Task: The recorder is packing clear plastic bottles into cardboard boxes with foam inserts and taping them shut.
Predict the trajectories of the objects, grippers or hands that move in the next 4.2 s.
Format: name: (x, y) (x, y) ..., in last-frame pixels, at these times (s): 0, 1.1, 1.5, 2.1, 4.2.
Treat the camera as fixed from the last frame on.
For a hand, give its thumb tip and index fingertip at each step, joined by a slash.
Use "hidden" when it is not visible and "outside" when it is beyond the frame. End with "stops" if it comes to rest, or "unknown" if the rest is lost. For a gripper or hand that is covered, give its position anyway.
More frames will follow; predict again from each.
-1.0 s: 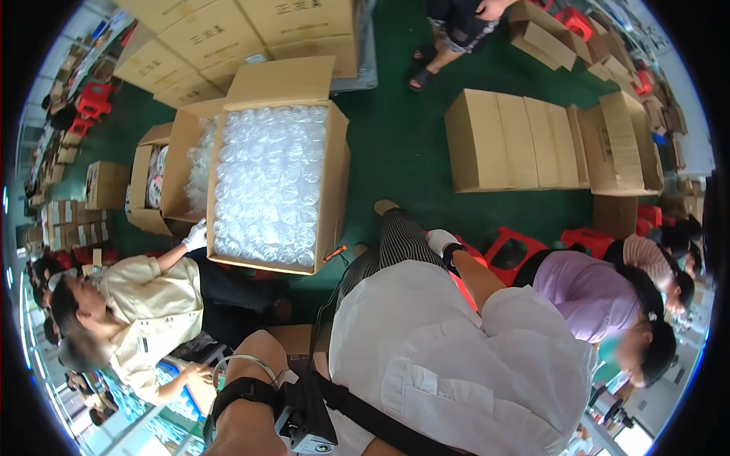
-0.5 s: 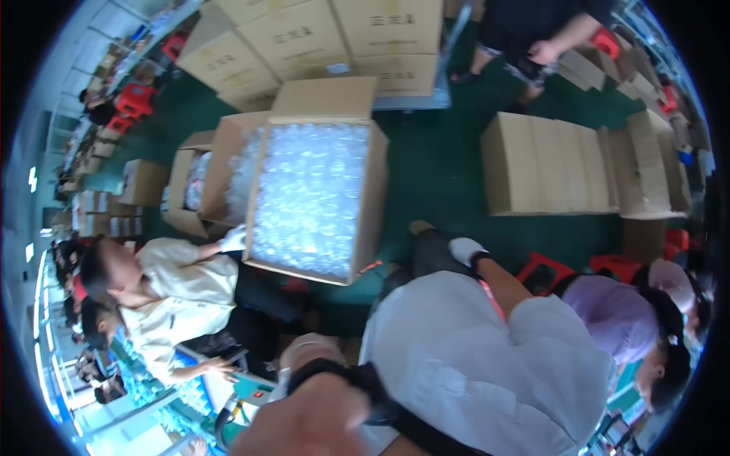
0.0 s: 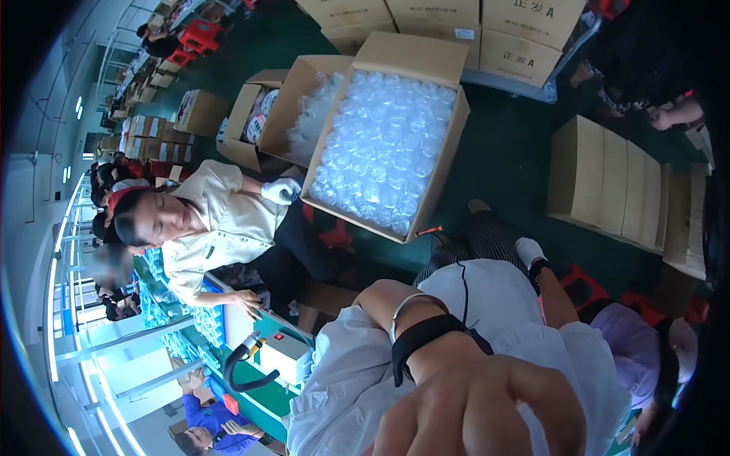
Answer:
right hand: (518, 243)/(516, 247) (503, 238)/(494, 237) (518, 192)/(521, 191) (540, 151)/(537, 155) (446, 111)/(438, 113)

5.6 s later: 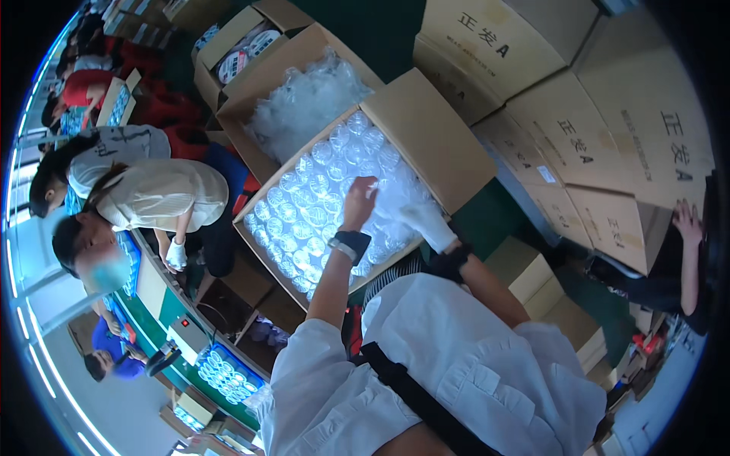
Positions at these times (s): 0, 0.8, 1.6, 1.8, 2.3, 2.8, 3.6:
bunch of clear plastic bags: (396, 199) (399, 187) (399, 174) (396, 178) (387, 150) (395, 165) (371, 145)
left hand: (374, 188)/(375, 179) (390, 178)/(386, 173) (385, 159)/(382, 149) (374, 148)/(372, 137) (385, 145)/(385, 141) (360, 138)/(360, 133) (347, 135)/(338, 131)
right hand: (401, 215)/(399, 213) (403, 201)/(396, 195) (399, 175)/(396, 169) (400, 183)/(399, 179) (392, 151)/(390, 143) (404, 171)/(399, 160) (385, 151)/(385, 149)

